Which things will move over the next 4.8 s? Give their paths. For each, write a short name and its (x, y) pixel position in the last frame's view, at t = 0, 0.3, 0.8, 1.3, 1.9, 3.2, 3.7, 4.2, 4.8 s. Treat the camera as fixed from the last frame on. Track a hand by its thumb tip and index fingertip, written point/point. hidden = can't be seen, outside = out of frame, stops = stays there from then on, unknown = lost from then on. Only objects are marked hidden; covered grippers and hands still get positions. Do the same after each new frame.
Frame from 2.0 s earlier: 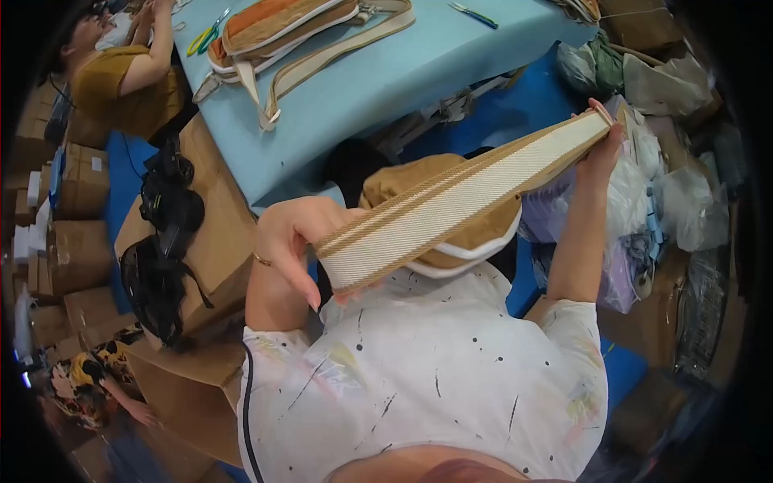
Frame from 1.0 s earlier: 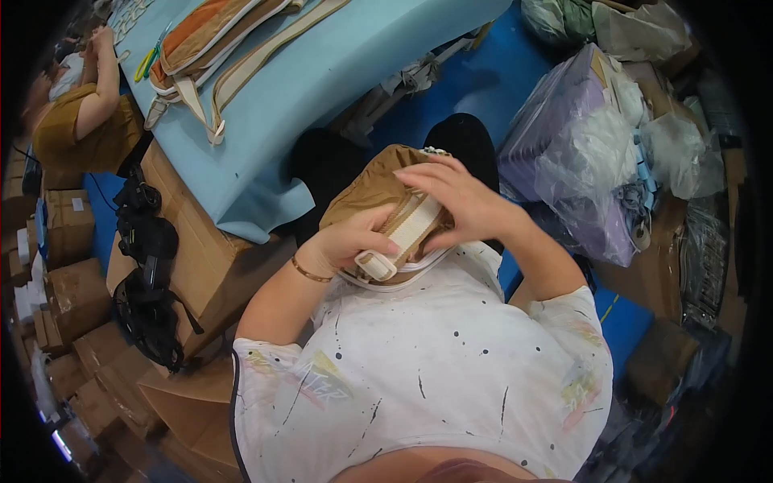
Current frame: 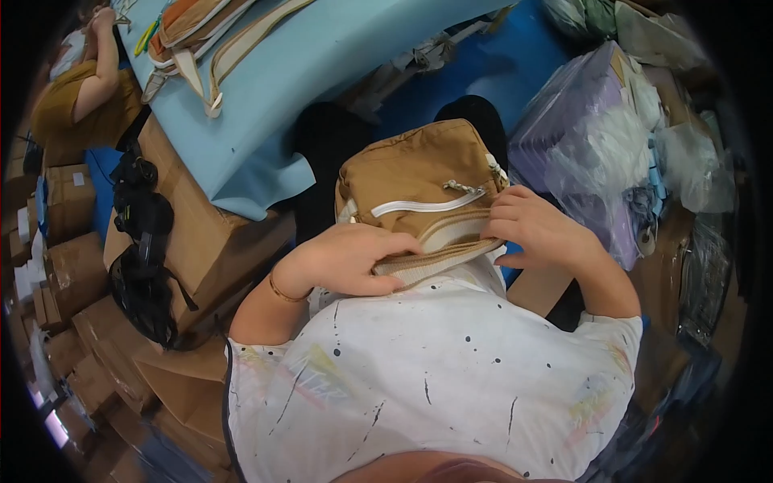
tan and orange shoulder bag: (420, 193) (432, 200) (442, 194) (428, 196) (430, 196) (406, 167) (407, 168) (407, 162) (401, 169)
left hand: (402, 289)/(423, 248) (397, 283)/(401, 266) (391, 265)/(379, 256) (377, 268)/(387, 246) (401, 288)/(396, 271) (398, 229)/(399, 232) (399, 230)/(398, 236) (387, 203)/(394, 205) (386, 211)/(393, 212)
right hand: (499, 255)/(490, 237) (489, 281)/(486, 266) (489, 262)/(493, 249) (456, 262)/(451, 218) (436, 280)/(420, 249) (592, 157)/(595, 154) (598, 154)/(598, 154) (597, 182)/(596, 177) (601, 154)/(596, 152)

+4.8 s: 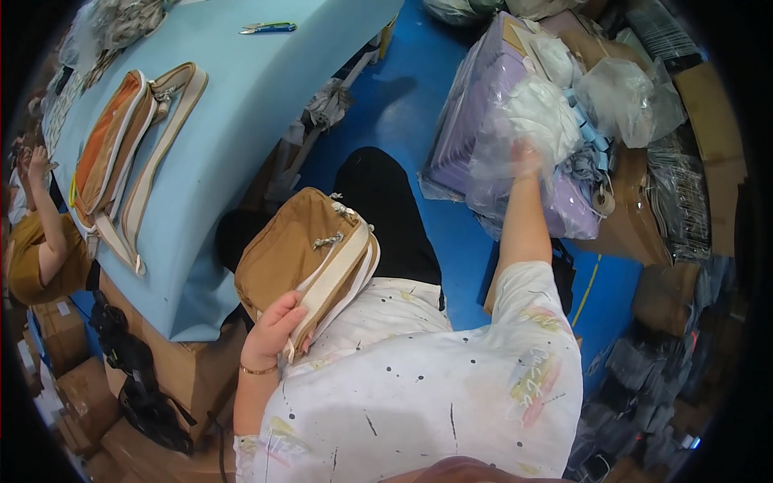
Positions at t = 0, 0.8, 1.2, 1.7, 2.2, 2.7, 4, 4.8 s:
tan and orange shoulder bag: (306, 263) (298, 267) (300, 265) (310, 252) (307, 257) (300, 261) (288, 267) (298, 246)
white paper strip: hidden hidden hidden hidden hidden (477, 230) (314, 283) (296, 276)
left hand: (303, 308)/(312, 304) (319, 302)/(329, 302) (318, 301)/(328, 300) (302, 294)/(311, 296) (302, 297)/(311, 297) (301, 296)/(312, 293) (318, 293)/(328, 283) (321, 286)/(330, 276)
right hand: (528, 140)/(524, 139) (521, 163)/(528, 163) (524, 140)/(534, 145) (521, 145)/(524, 146) (517, 180)/(518, 180) (473, 258)/(473, 246) (369, 302)/(356, 288) unknown

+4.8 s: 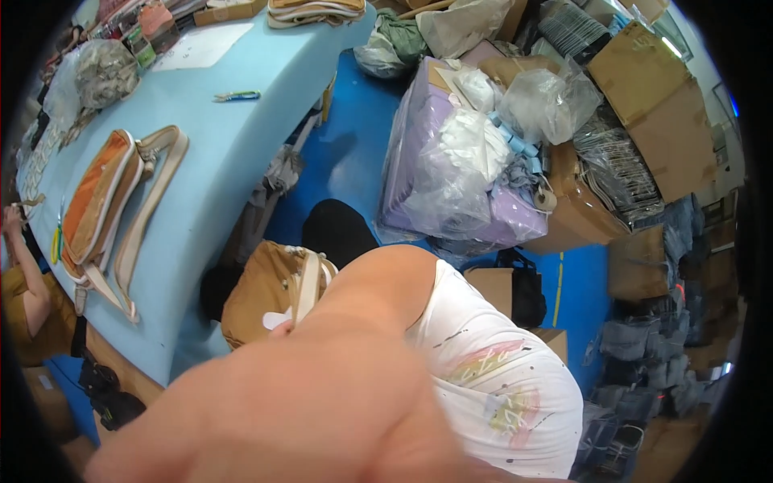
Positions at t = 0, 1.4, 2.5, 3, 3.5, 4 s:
tan and orange shoulder bag: (275, 293) (273, 310) (264, 317) (265, 316) stops
white paper strip: (279, 321) (325, 328) (277, 309) (278, 306) (290, 312) (288, 318)
left hand: (303, 325)/(308, 317) (302, 330)/(307, 322) (295, 323)/(296, 312) (306, 321)/(290, 313) (303, 326)/(301, 316) (304, 329)/(297, 314)

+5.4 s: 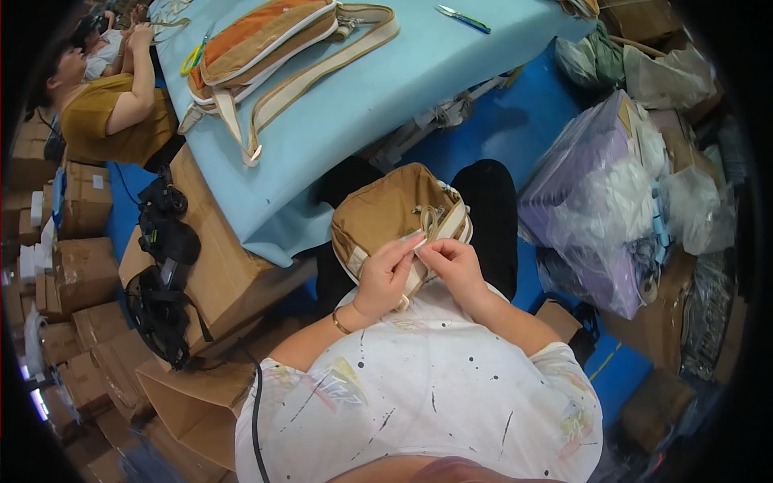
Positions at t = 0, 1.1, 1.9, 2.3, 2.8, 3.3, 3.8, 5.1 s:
tan and orange shoulder bag: (399, 223) (396, 229) (397, 229) (391, 232) (376, 235) (378, 240) (380, 229) (386, 231)
white paper strip: (418, 242) (438, 261) (442, 258) (421, 276) (409, 267) (399, 278) (401, 275) hidden
left hand: (410, 254)/(420, 235) (426, 267)/(437, 251) (430, 269)/(439, 255) (410, 279)/(413, 270) (394, 278)/(397, 270) (391, 282)/(395, 271) (395, 279)/(400, 267) (418, 282)/(422, 270)
right hand: (422, 250)/(418, 255) (440, 258)/(436, 256) (443, 256)/(444, 251) (427, 274)/(428, 267) (411, 256)/(429, 241) (397, 267)/(412, 267) (390, 261)/(398, 247) (402, 267)/(403, 254)

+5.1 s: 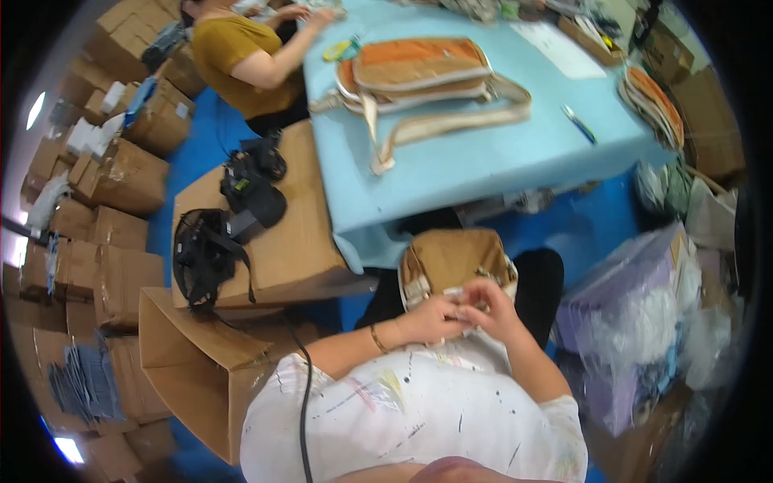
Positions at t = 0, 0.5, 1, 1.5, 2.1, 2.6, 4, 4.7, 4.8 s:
tan and orange shoulder bag: (457, 275) (458, 271) (461, 270) (461, 268) (461, 269) (462, 269) (430, 261) (545, 145) (528, 136)
white paper strip: hidden (468, 310) (470, 308) (472, 307) (471, 314) (470, 318) (424, 301) (512, 245) (503, 230)
left hand: (465, 328)/(472, 320) (460, 327)/(459, 319) (465, 328)/(465, 323) (465, 325)/(464, 315) (465, 335)/(463, 326) (462, 338)/(463, 305) (422, 319)/(431, 299) (255, 375)/(266, 370) (243, 372)/(249, 361)
right hand: (459, 310)/(465, 300) (468, 295)/(473, 298) (448, 317)/(452, 314) (479, 289)/(482, 291) (476, 295)/(480, 296) (471, 329)/(469, 315) (475, 293)/(476, 276) (641, 213)/(644, 189) (632, 198)/(634, 174)

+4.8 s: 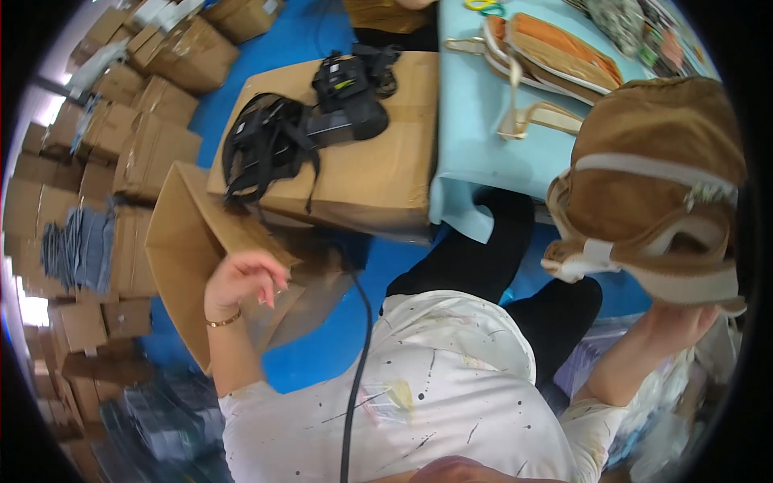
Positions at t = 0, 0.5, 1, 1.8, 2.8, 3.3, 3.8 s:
tan and orange shoulder bag: (652, 187) (240, 123) (165, 256) hidden hidden hidden hidden
white paper strip: (597, 252) (300, 252) (176, 247) hidden hidden hidden hidden
tan and orange shoulder bag: (563, 54) (563, 54) (563, 54) (600, 55) (588, 327) (533, 235) (564, 232)
left hand: (275, 283)/(287, 273) (371, 141)/(352, 112) (162, 265)/(162, 261) (460, 218)/(465, 195) (506, 310)/(529, 311) (472, 206)/(470, 182) (427, 230)/(410, 192)
right hand: (700, 287)/(708, 269) (334, 222)/(256, 157) (492, 137)/(488, 102) (659, 114)/(666, 104) (585, 260)/(614, 221) (604, 302)/(616, 291) (687, 260)/(680, 212)

